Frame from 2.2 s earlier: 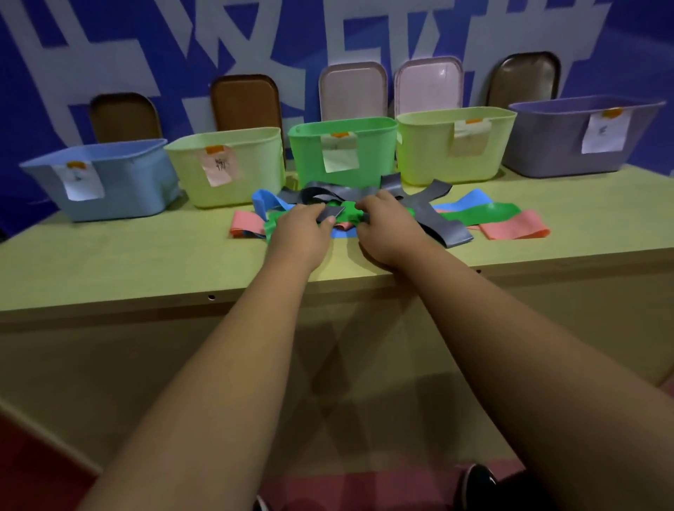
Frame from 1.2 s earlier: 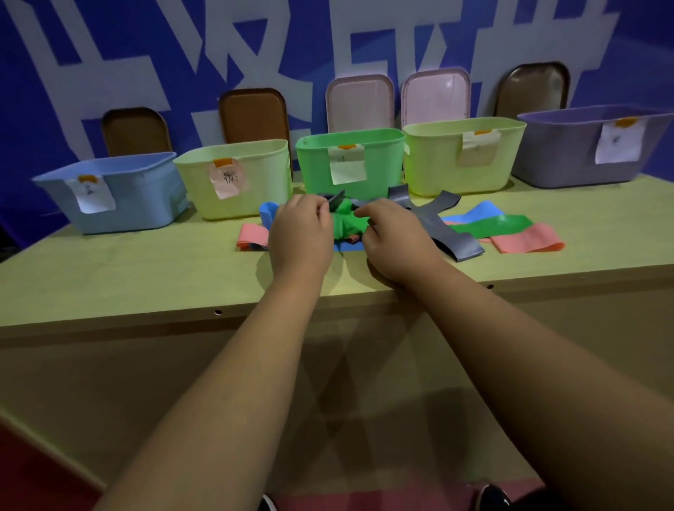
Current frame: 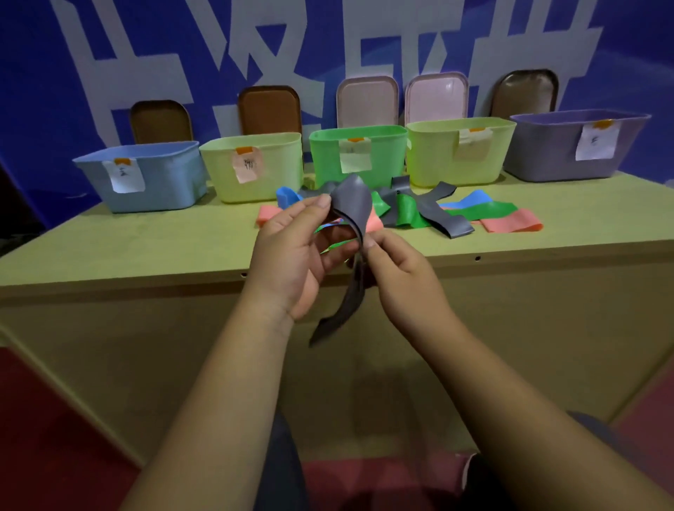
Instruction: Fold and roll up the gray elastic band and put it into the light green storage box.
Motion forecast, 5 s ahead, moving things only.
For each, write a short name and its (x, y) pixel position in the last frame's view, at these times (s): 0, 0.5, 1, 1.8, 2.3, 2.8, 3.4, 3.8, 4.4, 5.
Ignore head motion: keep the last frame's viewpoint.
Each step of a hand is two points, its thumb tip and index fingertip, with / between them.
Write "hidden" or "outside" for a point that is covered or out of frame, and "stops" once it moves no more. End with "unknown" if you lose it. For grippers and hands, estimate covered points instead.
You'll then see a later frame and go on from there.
gray elastic band: (354, 227) (380, 323) (392, 334) (397, 355) (385, 368) (383, 361) (384, 410) (386, 427) (414, 398) (405, 400)
left hand: (326, 201)/(333, 201) (362, 315)/(367, 315) (381, 332)/(384, 332) (396, 353)/(384, 346) (381, 358)/(372, 350) (372, 339)/(371, 337) (380, 395)/(332, 418) (380, 395)/(348, 415) (375, 364)/(373, 369) (381, 356)/(385, 352)
right hand: (364, 241)/(354, 258) (395, 319)/(379, 319) (399, 320)/(389, 319) (399, 340)/(405, 343) (397, 348)/(401, 353) (401, 335)/(407, 347) (396, 384)/(413, 396) (391, 392)/(394, 399) (395, 366)/(389, 361) (391, 366)/(382, 354)

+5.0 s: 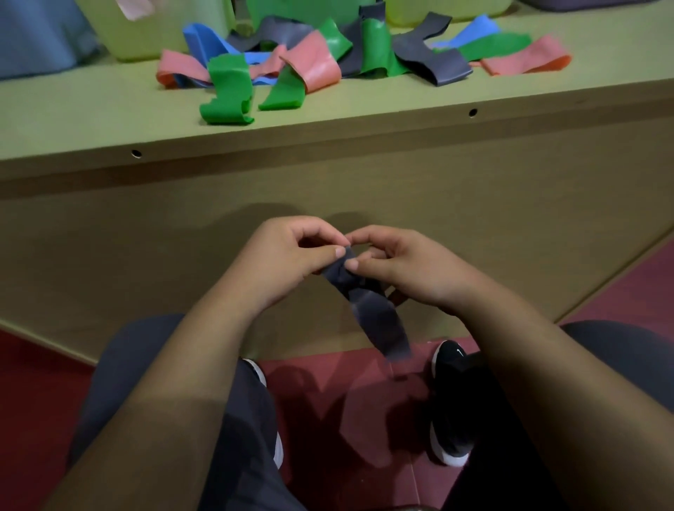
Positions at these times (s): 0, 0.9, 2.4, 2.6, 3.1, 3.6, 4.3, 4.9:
gray elastic band: (369, 300) (423, 243) (463, 201) (434, 205) (410, 198) (388, 214) (406, 102) (431, 108)
gray elastic band: (430, 57) (430, 57) (436, 21) (412, 72) (361, 66) (323, 194) (297, 137) (296, 190)
green elastic band: (491, 46) (491, 46) (491, 46) (491, 46) (453, 52) (429, 84) (359, 50) (385, 70)
left hand: (340, 252)/(345, 246) (416, 122)/(426, 123) (402, 77)/(417, 14) (378, 127)/(392, 71) (327, 129)/(304, 62) (275, 195)/(262, 140) (247, 105)/(253, 74) (295, 116)/(310, 75)
right hand: (353, 263)/(341, 249) (425, 167)/(421, 171) (462, 134)/(463, 132) (439, 139)/(440, 150) (404, 139)/(411, 158) (390, 151)/(391, 166) (396, 0)/(397, 26) outside/(429, 30)

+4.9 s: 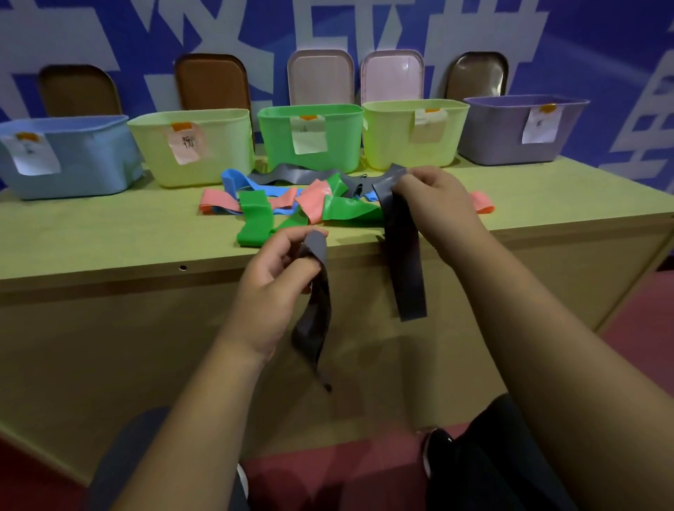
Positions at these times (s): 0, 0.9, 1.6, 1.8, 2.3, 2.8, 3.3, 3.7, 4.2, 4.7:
gray elastic band: (403, 244) (372, 330) (405, 376) (391, 386) (384, 388) (379, 363) (365, 369) (358, 371) (363, 380) (365, 379)
gray elastic band: (314, 306) (340, 336) (353, 390) (351, 401) (334, 411) (353, 379) (343, 380) (336, 371) (353, 382) (348, 378)
left hand: (317, 260)/(326, 233) (342, 310)/(354, 280) (349, 388)/(295, 393) (347, 400)/(291, 406) (342, 380)/(291, 409) (329, 332)/(335, 343) (332, 331)/(335, 334) (336, 332)/(338, 334) (339, 334)/(341, 335) (339, 351)/(347, 332)
right hand: (403, 185)/(398, 200) (370, 297)/(358, 296) (367, 352)/(372, 361) (363, 366)/(368, 375) (359, 375)/(359, 385) (364, 333)/(366, 333) (357, 341)/(355, 345) (350, 346)/(354, 354) (350, 341)/(351, 351) (351, 338)/(360, 353)

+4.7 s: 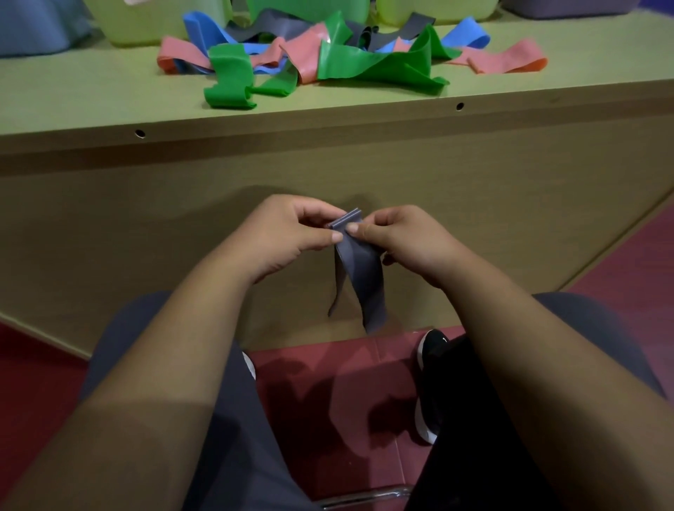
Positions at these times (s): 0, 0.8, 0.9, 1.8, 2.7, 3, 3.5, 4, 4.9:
gray elastic band: (364, 270) (353, 241) (356, 237) (367, 146) (378, 144) (373, 139) (365, 125) (321, 133) (374, 253)
gray elastic band: (345, 269) (353, 241) (356, 237) (367, 146) (378, 144) (373, 139) (365, 125) (314, 133) (368, 253)
gray elastic band: (393, 35) (393, 35) (393, 35) (393, 35) outside outside outside (271, 136) (332, 203)
left hand: (336, 239)/(346, 219) (332, 200)/(335, 179) (334, 193)/(338, 170) (334, 32)/(351, 27) outside outside outside outside (308, 180)/(321, 166)
right hand: (350, 226)/(359, 244) (356, 196)/(361, 204) (357, 191)/(362, 196) (374, 83)/(373, 73) (382, 77)/(381, 68) (374, 72)/(369, 53) (361, 44)/(353, 25) (335, 58)/(309, 39) (357, 208)/(343, 206)

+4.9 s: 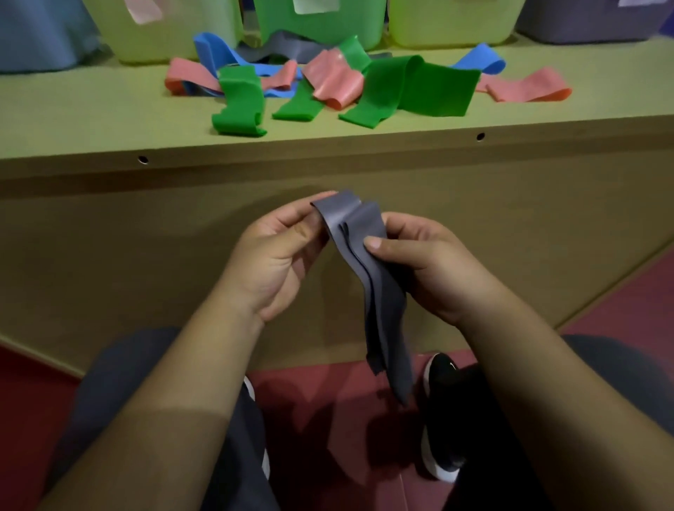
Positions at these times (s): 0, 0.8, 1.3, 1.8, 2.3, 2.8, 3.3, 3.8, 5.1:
gray elastic band: (388, 290) (390, 295) (386, 303) (360, 300) (384, 291) (396, 332) (388, 332) (372, 321) (362, 337)
gray elastic band: (381, 290) (386, 295) (381, 303) (356, 300) (381, 294) (396, 334) (386, 335) (370, 323) (360, 337)
gray elastic band: (342, 232) (350, 268) (350, 285) (328, 299) (328, 323) (334, 344) (343, 337) (338, 335) (352, 339)
left hand: (319, 214)/(333, 196) (335, 239)/(343, 223) (337, 253)/(339, 245) (326, 249)/(340, 237) (322, 268)/(330, 259) (333, 326)/(271, 341) (334, 303)/(319, 305) (325, 295)/(331, 288) (329, 290)/(336, 283)
right hand: (370, 242)/(355, 238) (371, 262)/(365, 262) (367, 274)/(363, 274) (375, 277)/(344, 267) (386, 277)/(369, 274) (375, 318)/(384, 320) (372, 314)/(365, 323) (365, 302)/(362, 304) (349, 305)/(354, 307)

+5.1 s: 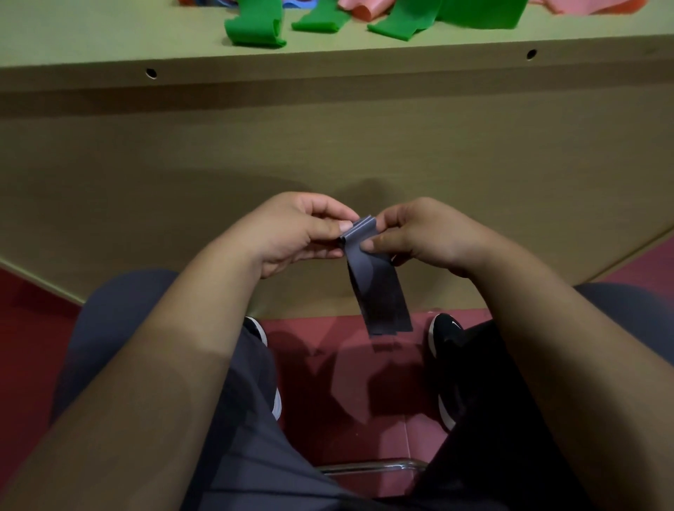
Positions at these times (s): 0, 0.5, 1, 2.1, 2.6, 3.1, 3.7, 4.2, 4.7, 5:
gray elastic band: (379, 279) (370, 270) (371, 274) (367, 256) (365, 247) (359, 224) (375, 220) (380, 204) (367, 174) (378, 111)
gray elastic band: (377, 279) (367, 270) (368, 274) (365, 256) (365, 247) (359, 224) (375, 220) (380, 204) (367, 174) (378, 111)
gray elastic band: (369, 282) (341, 275) (359, 282) (348, 266) (357, 250) (359, 224) (372, 220) (380, 204) (367, 174) (378, 111)
left hand: (347, 230)/(354, 224) (350, 226)/(358, 221) (349, 230)/(357, 224) (343, 221)/(354, 194) (347, 207)/(352, 186) (348, 193)/(346, 175) (354, 208)/(361, 197) (362, 197)/(362, 192) (357, 145)/(362, 136) (347, 58)/(353, 43)
right hand: (367, 247)/(373, 248) (370, 246)/(376, 248) (368, 249)/(368, 248) (366, 223)/(369, 218) (364, 208)/(366, 201) (374, 193)/(373, 186) (390, 176)/(389, 169) (394, 158)/(400, 156) (401, 112)/(407, 88) (394, 5)/outside

